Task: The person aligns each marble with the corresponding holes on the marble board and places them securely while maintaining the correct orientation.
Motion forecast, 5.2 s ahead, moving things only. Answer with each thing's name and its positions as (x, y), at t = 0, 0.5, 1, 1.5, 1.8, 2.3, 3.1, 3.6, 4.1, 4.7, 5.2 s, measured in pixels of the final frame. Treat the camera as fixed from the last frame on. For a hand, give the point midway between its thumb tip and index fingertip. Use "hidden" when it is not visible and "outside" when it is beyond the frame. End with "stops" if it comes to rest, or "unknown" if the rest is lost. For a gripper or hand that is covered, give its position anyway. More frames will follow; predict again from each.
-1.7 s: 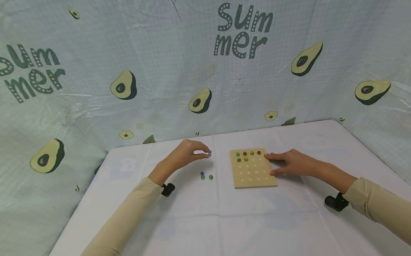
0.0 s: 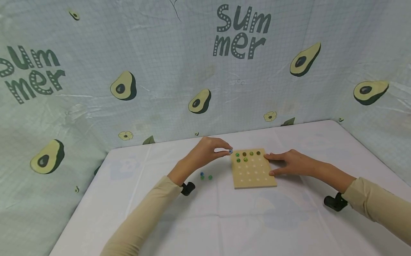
dark blue glass marble: (231, 151) (237, 153) (244, 153) (247, 156) (248, 155) (251, 154) (252, 152) (253, 154) (253, 155) (253, 156) (257, 160)
left hand: (228, 153) (234, 154) (242, 154) (244, 158) (246, 157) (249, 157) (250, 152) (251, 155) (251, 156) (251, 157) (255, 158)

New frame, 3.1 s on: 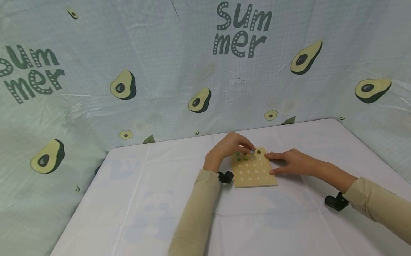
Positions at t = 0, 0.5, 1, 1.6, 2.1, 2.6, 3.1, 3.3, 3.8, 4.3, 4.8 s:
dark blue glass marble: (252, 151) (254, 154) (254, 155) (254, 155) (258, 160) (256, 159) stops
left hand: (251, 152) (251, 154) (252, 155) (251, 156) (255, 158) (253, 159) (241, 151) (221, 154) (196, 170) (199, 174) (201, 173)

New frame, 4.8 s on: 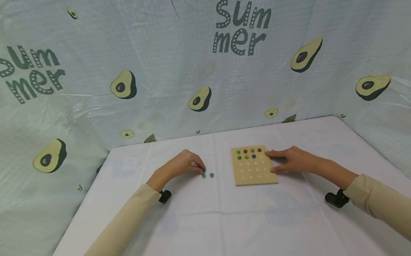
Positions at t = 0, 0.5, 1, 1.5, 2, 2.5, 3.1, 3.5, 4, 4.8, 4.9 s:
blue glass marble: (204, 171) (202, 165) (203, 159) (205, 157) (211, 155) (219, 152) (228, 151) (233, 151) (244, 147) (256, 143) (256, 143)
left hand: (202, 172) (199, 167) (201, 160) (203, 158) (208, 156) (217, 154) (225, 153) (230, 152) (240, 150) (253, 145) (254, 145)

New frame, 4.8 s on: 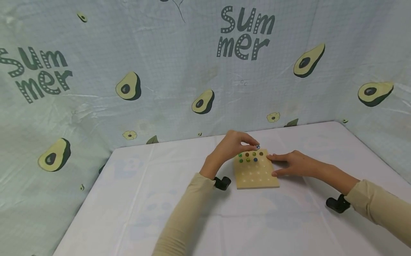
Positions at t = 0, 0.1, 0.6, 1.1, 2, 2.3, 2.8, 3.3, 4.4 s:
blue glass marble: (258, 146) (258, 147) (261, 147) (261, 155) (263, 158) stops
left hand: (255, 148) (256, 148) (258, 148) (259, 155) (260, 159) (260, 159) (257, 151) (219, 155) (203, 177)

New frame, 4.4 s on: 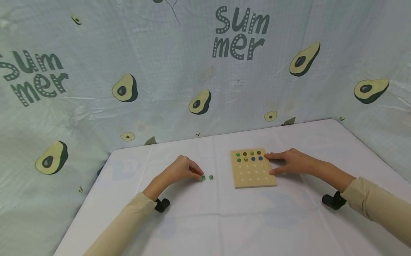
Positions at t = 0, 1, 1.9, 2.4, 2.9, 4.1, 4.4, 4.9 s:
green glass marble: (204, 178) (203, 178) (206, 169) (211, 165) (219, 163) (231, 161) (235, 162) (238, 160)
left hand: (200, 178) (201, 179) (203, 170) (208, 167) (215, 164) (228, 162) (232, 162) (235, 161)

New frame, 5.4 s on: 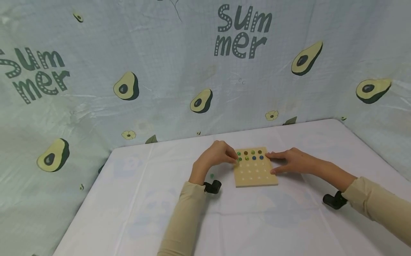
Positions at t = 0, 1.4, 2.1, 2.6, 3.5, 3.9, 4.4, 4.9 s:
green glass marble: (212, 176) (212, 176) (212, 176) (212, 176) (212, 168) (210, 161) (214, 162) (217, 161)
left hand: (235, 162) (237, 165) (211, 171) (207, 177) (208, 168) (207, 163) (211, 163) (214, 163)

